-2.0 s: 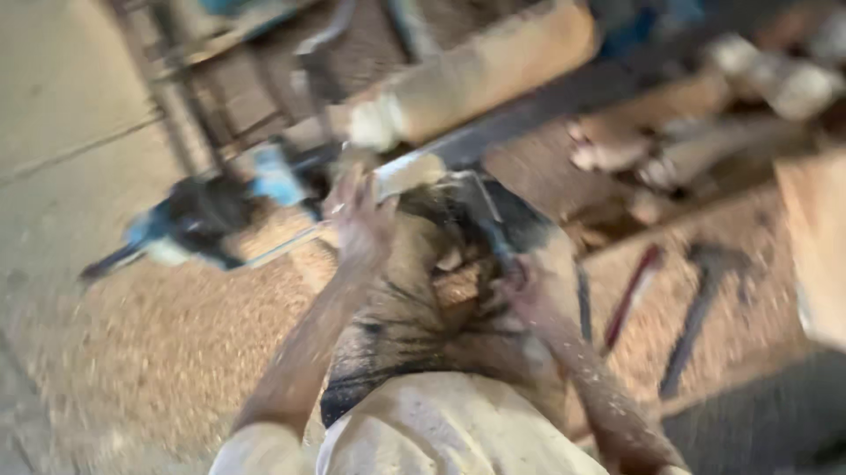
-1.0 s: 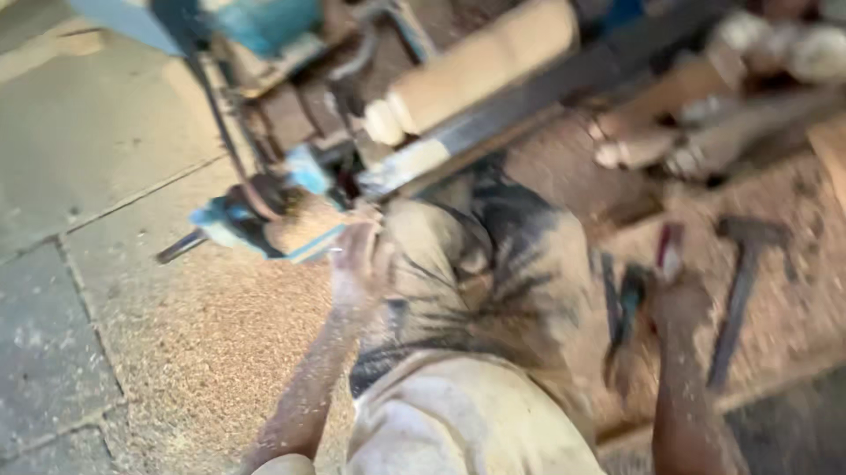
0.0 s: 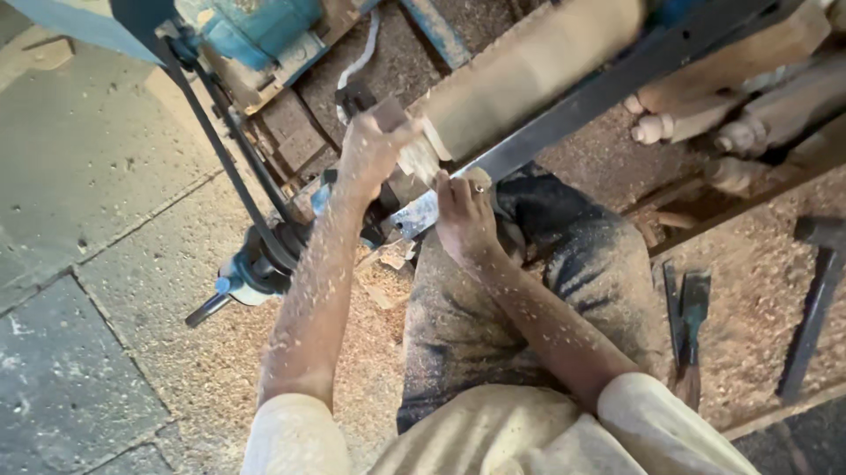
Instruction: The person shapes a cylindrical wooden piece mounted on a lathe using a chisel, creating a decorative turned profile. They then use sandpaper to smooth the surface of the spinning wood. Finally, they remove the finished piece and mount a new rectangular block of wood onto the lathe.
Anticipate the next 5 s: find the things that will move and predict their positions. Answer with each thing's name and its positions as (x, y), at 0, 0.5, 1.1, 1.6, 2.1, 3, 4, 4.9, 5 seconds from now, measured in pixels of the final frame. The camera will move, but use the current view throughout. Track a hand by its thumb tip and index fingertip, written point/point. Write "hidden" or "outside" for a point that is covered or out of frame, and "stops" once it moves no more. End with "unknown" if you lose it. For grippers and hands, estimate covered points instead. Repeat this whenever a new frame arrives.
red-backed sandpaper strip: (412, 142) (426, 150) (418, 146) (424, 146) (449, 173) (455, 166) (448, 153) (436, 150) (433, 165)
left hand: (417, 126)/(405, 128) (425, 126)/(414, 124) (413, 112)/(405, 113) (417, 114)/(408, 111) (428, 156)/(424, 130) (440, 142)/(434, 126) (431, 125)/(432, 121) (423, 119)/(428, 110) (424, 132)/(426, 115)
right hand: (448, 203)/(443, 170) (451, 195)/(453, 169) (444, 194)/(446, 163) (447, 193)/(449, 166) (456, 196)/(458, 179) (456, 178)/(458, 186) (456, 199)/(455, 155) (450, 194)/(449, 166) (445, 193)/(446, 168)

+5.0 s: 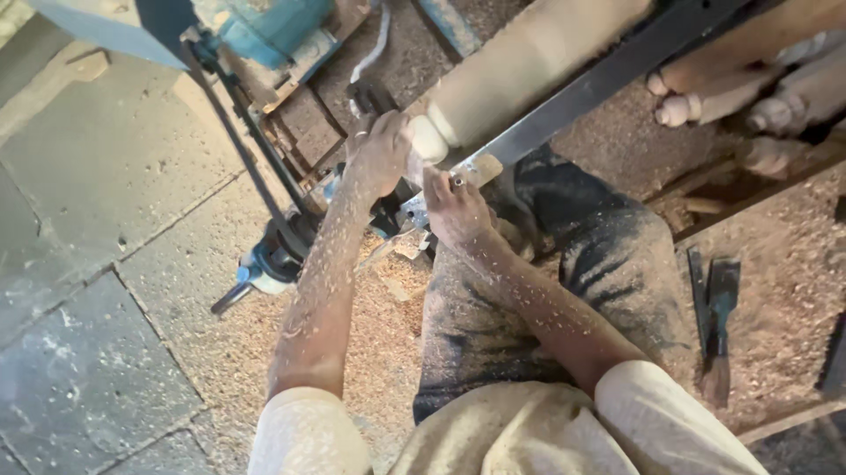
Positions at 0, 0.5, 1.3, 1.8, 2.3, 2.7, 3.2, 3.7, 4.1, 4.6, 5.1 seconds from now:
red-backed sandpaper strip: (416, 165) (429, 156) (432, 146) (412, 146) (408, 136) (410, 124) (396, 123) (413, 115) (402, 125) stops
left hand: (406, 132)/(409, 115) (415, 144)/(404, 125) (422, 114)/(423, 108) (400, 121)/(400, 95) (393, 120)/(394, 97) (397, 98)/(395, 73) (378, 97)/(381, 78) (396, 91)/(399, 59) (379, 84)/(381, 79) (389, 80)/(389, 77) (385, 94)/(382, 82)
right hand: (431, 192)/(431, 167) (435, 161)/(449, 167) (436, 152)/(446, 166) (417, 151)/(430, 164) (411, 148)/(425, 158) (409, 132)/(426, 150) (399, 135)/(413, 135) (419, 118)/(423, 134) (405, 136)/(419, 145) (406, 136)/(418, 150) (407, 136)/(424, 151)

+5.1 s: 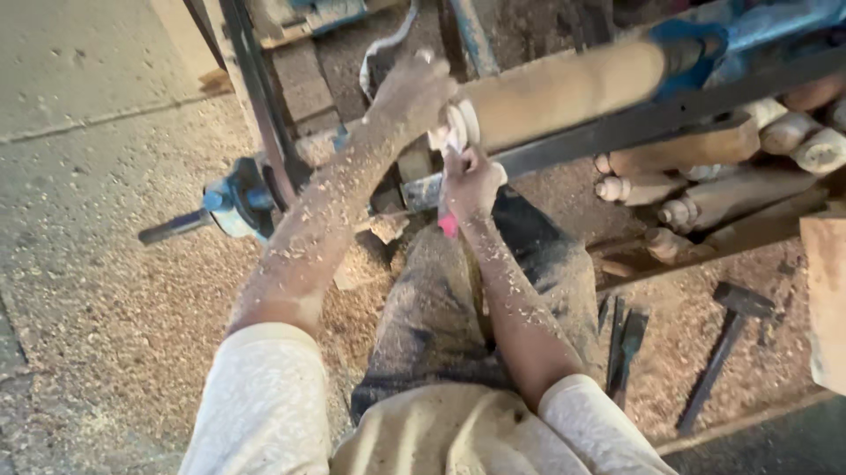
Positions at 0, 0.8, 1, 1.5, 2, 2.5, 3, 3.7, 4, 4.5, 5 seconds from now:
red-backed sandpaper strip: (455, 140) (456, 146) (461, 146) (416, 146) (405, 150) (406, 156) (417, 173) (522, 122) (711, 354) (634, 437) hidden
left hand: (441, 105)/(443, 93) (446, 98)/(452, 89) (460, 104)/(464, 89) (420, 132)/(426, 99) (405, 138)/(402, 107) (408, 140)/(394, 119) (407, 157)/(411, 147) (423, 127)/(438, 100) (372, 265)/(370, 255) (376, 232)/(360, 210) (387, 222)/(357, 190)
right hand: (450, 150)/(462, 169) (453, 157)/(460, 169) (454, 153)/(463, 172) (418, 196)/(423, 158) (422, 193)/(423, 161) (425, 190)/(422, 165) (417, 179)/(430, 183) (511, 160)/(514, 164) (695, 376)/(703, 382) unknown

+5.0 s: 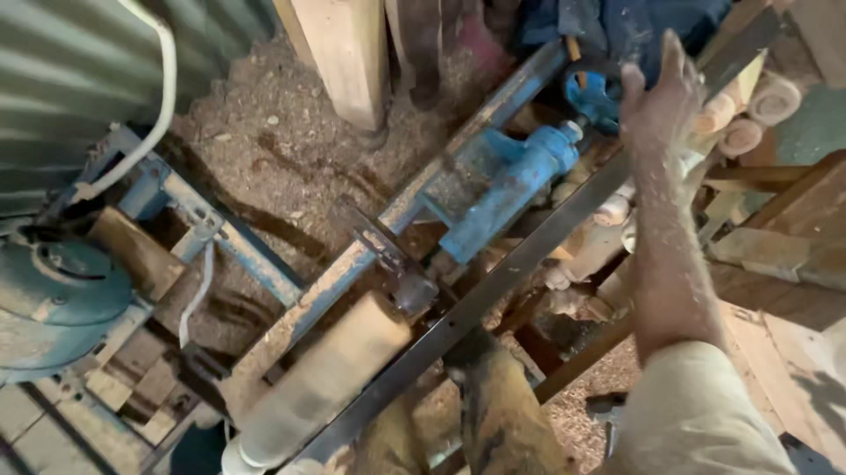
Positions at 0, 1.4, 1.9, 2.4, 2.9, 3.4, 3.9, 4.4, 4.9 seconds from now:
wooden leg with turned end: (321, 383) (381, 317) hidden hidden hidden hidden (405, 295) (530, 327) (547, 306)
blue tailstock handwheel: (601, 96) (702, 119) (702, 119) hidden hidden hidden hidden hidden hidden
left hand: (322, 361)/(280, 341) (368, 349)/(333, 282) (362, 314)/(338, 267) (339, 278)/(329, 251) (370, 293)/(361, 266) (443, 269)/(439, 254) (405, 306)/(404, 287) (381, 404)/(363, 374) (475, 373)/(427, 341)
right hand: (633, 63)/(670, 31) (587, 60)/(596, 33) unknown

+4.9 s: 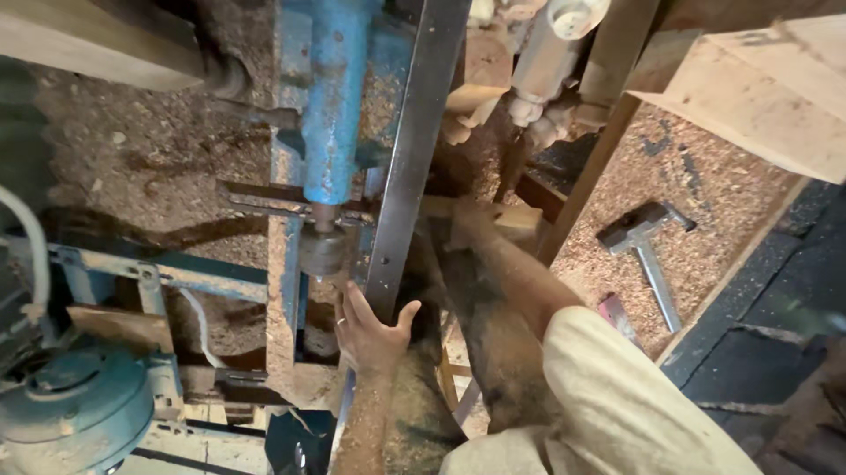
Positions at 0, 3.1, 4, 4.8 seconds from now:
wooden leg with turned end: (482, 218) (402, 89) stops
rectangular wooden block: (740, 132) (740, 132) (732, 192) outside
left hand: (415, 297)/(348, 280) (369, 223)/(317, 206) (363, 217)/(309, 197) outside
right hand: (453, 243)/(458, 196) (736, 83)/(784, 72) (683, 218)/(710, 162) (317, 417)/(238, 392)

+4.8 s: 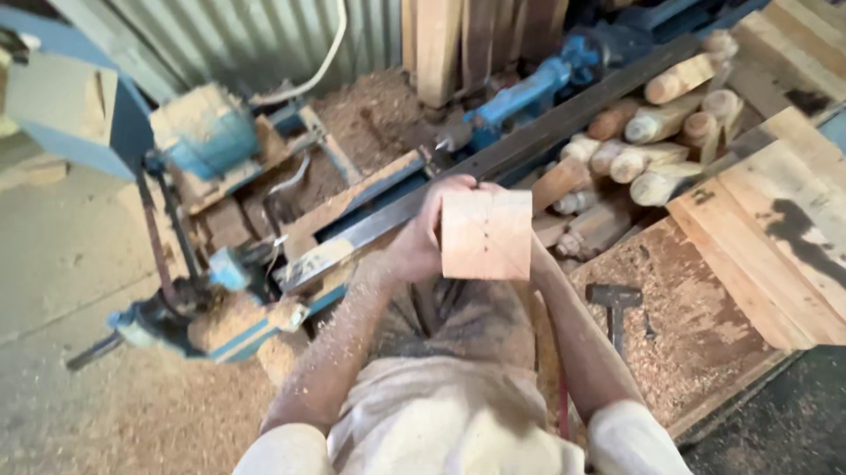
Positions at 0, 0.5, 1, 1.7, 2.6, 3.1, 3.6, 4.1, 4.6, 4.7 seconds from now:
rectangular wooden block: (485, 235) (399, 160) (480, 186) (455, 223) (491, 280) (499, 261) (501, 305) (472, 263) (467, 259) (466, 258)
left hand: (482, 262)/(472, 183) (305, 149)/(338, 122) (449, 157)/(471, 159) (287, 250)/(279, 250) (309, 277)/(301, 278) (307, 285)/(293, 277) (309, 288)/(295, 283) (384, 294)/(374, 292) (402, 279)/(383, 281) (401, 278)/(382, 280)
right hand: (482, 260)/(483, 207) (489, 184)/(492, 152) (448, 198)/(468, 126) (436, 233)/(416, 199) (493, 289)/(473, 244) (501, 272)/(483, 226) (503, 303)/(497, 267) (504, 278)/(481, 236) (490, 283)/(469, 236) (489, 278)/(467, 232)

